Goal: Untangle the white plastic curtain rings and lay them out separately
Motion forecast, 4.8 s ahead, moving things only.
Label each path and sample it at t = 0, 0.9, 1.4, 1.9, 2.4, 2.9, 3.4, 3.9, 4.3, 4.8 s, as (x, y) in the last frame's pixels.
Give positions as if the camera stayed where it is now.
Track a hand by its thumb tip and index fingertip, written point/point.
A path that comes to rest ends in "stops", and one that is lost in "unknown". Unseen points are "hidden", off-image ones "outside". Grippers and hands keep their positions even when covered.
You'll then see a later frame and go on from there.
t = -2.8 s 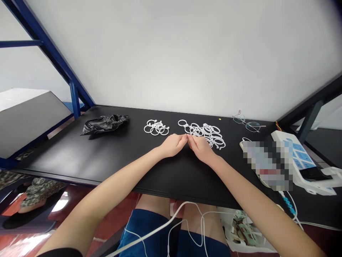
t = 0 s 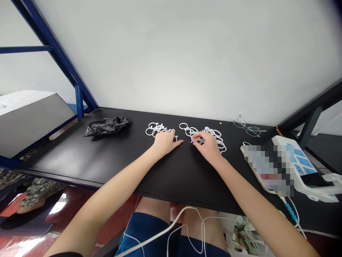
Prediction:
white plastic curtain ring: (174, 138) (174, 137) (170, 135) (166, 133) stops
white plastic curtain ring: hidden (199, 140) (202, 137) (191, 138) (190, 140) (189, 141) stops
left hand: (183, 141)/(173, 138) (177, 137)/(173, 136) (181, 137)/(179, 134) (190, 142)/(190, 137) (189, 140)/(190, 139) (192, 146)/(191, 137) (192, 146)/(187, 141) (193, 145)/(188, 140) (191, 143)/(188, 140) (191, 140)/(187, 143)
right hand: (196, 139)/(194, 139) (199, 140)/(196, 138) (200, 136)/(197, 134) (193, 139)/(190, 137) (191, 140)/(192, 142) (191, 138)/(191, 141) (191, 139)/(188, 140) (192, 137)/(189, 136) stops

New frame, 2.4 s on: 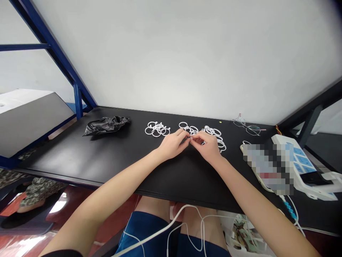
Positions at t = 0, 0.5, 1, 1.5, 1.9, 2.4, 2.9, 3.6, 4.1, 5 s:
left hand: (189, 139)/(189, 138) (191, 145)/(190, 136) (192, 145)/(187, 140) (193, 144)/(188, 139) (191, 142)/(188, 139) (190, 139)/(186, 142) (191, 140)/(189, 136) stops
right hand: (191, 139)/(191, 141) (191, 137)/(191, 140) (190, 138)/(187, 139) (192, 136)/(188, 135) (192, 136)/(188, 134) (191, 137)/(188, 135) (192, 136)/(188, 134) (188, 140)/(188, 137) (189, 140)/(188, 139) (189, 139)/(189, 141)

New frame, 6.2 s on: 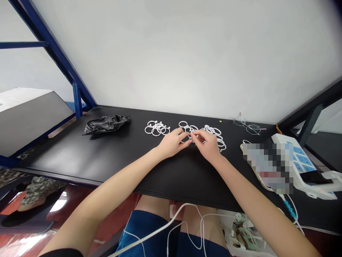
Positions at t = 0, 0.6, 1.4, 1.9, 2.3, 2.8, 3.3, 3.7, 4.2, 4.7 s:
white plastic curtain ring: (187, 138) (185, 138) (184, 137) (170, 138) (169, 139) (160, 143) stops
white plastic curtain ring: hidden hidden hidden (201, 135) (201, 135) (192, 138) (189, 140) (183, 139) (183, 139) (186, 136)
left hand: (191, 141)/(189, 136) (191, 140)/(186, 138) (189, 138)/(185, 136) (175, 126)/(170, 130) (176, 128)/(173, 130) (191, 145)/(191, 135) (185, 138)/(186, 139) (178, 132)/(182, 134) (179, 136)/(183, 135) (185, 135)/(184, 135)
right hand: (192, 135)/(191, 138) (191, 137)/(192, 130) (193, 136)/(195, 137) (195, 137)/(197, 137) (197, 135)/(195, 134) (193, 134)/(194, 135) (187, 139)/(189, 141) (187, 139)/(191, 140) (185, 143)/(188, 140) (185, 142)/(187, 143)

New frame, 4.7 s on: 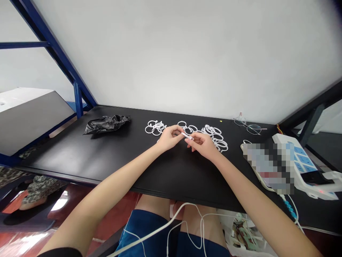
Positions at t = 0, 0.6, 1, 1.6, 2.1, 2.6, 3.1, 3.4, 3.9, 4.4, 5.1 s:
left hand: (185, 135)/(184, 135) (184, 136)/(185, 135) (184, 136)/(186, 135) (185, 133)/(186, 133) (189, 138)/(187, 138) (190, 140)/(188, 141) (191, 141)/(188, 141) (191, 141)/(189, 140) (191, 138)/(191, 140) (188, 138)/(184, 142) (188, 140)/(184, 143)
right hand: (185, 142)/(187, 143) (185, 143)/(190, 147) (185, 142)/(194, 148) (190, 134)/(191, 141) (192, 132)/(193, 140) (192, 132)/(196, 133) (192, 133)/(194, 136) (191, 133)/(194, 136) (191, 135)/(191, 137) (190, 138)/(188, 136) (189, 139)/(189, 137)

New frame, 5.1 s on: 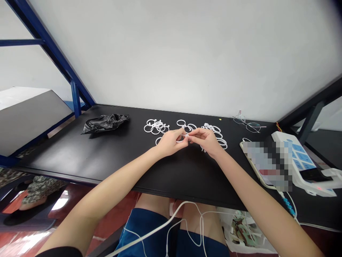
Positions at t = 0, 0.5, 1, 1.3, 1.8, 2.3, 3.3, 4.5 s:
white plastic curtain ring: (184, 138) (183, 139) (183, 139) (183, 139) (183, 139) (176, 135) (175, 134) hidden
left hand: (187, 139)/(183, 141) (186, 139)/(182, 144) (186, 139)/(181, 144) (185, 139)/(181, 144) (186, 139)/(180, 143) (179, 132)/(177, 135) (177, 133)/(176, 133) (177, 133)/(176, 133)
right hand: (188, 138)/(189, 136) (187, 140)/(188, 138) (187, 140)/(188, 139) (187, 140)/(188, 139) (187, 140)/(188, 139) (192, 132)/(193, 130) (188, 140)/(186, 135) (189, 139)/(186, 137)

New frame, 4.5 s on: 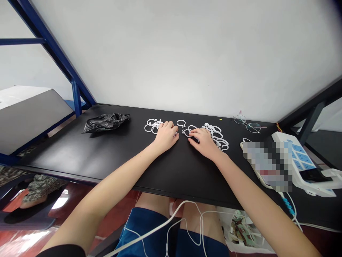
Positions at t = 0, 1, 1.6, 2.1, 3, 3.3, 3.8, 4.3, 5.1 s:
left hand: (177, 133)/(176, 133) (177, 133)/(177, 133) (187, 137)/(188, 129) (188, 137)/(188, 125) (187, 135)/(190, 128) (187, 135)/(189, 129) (187, 135)/(190, 129) (187, 136)/(190, 127) (186, 135)/(189, 130)
right hand: (189, 139)/(187, 137) (195, 131)/(192, 134) (190, 133)/(191, 133) (190, 136)/(191, 129) (190, 136)/(192, 131) (190, 135)/(192, 131) (189, 134)/(191, 132) stops

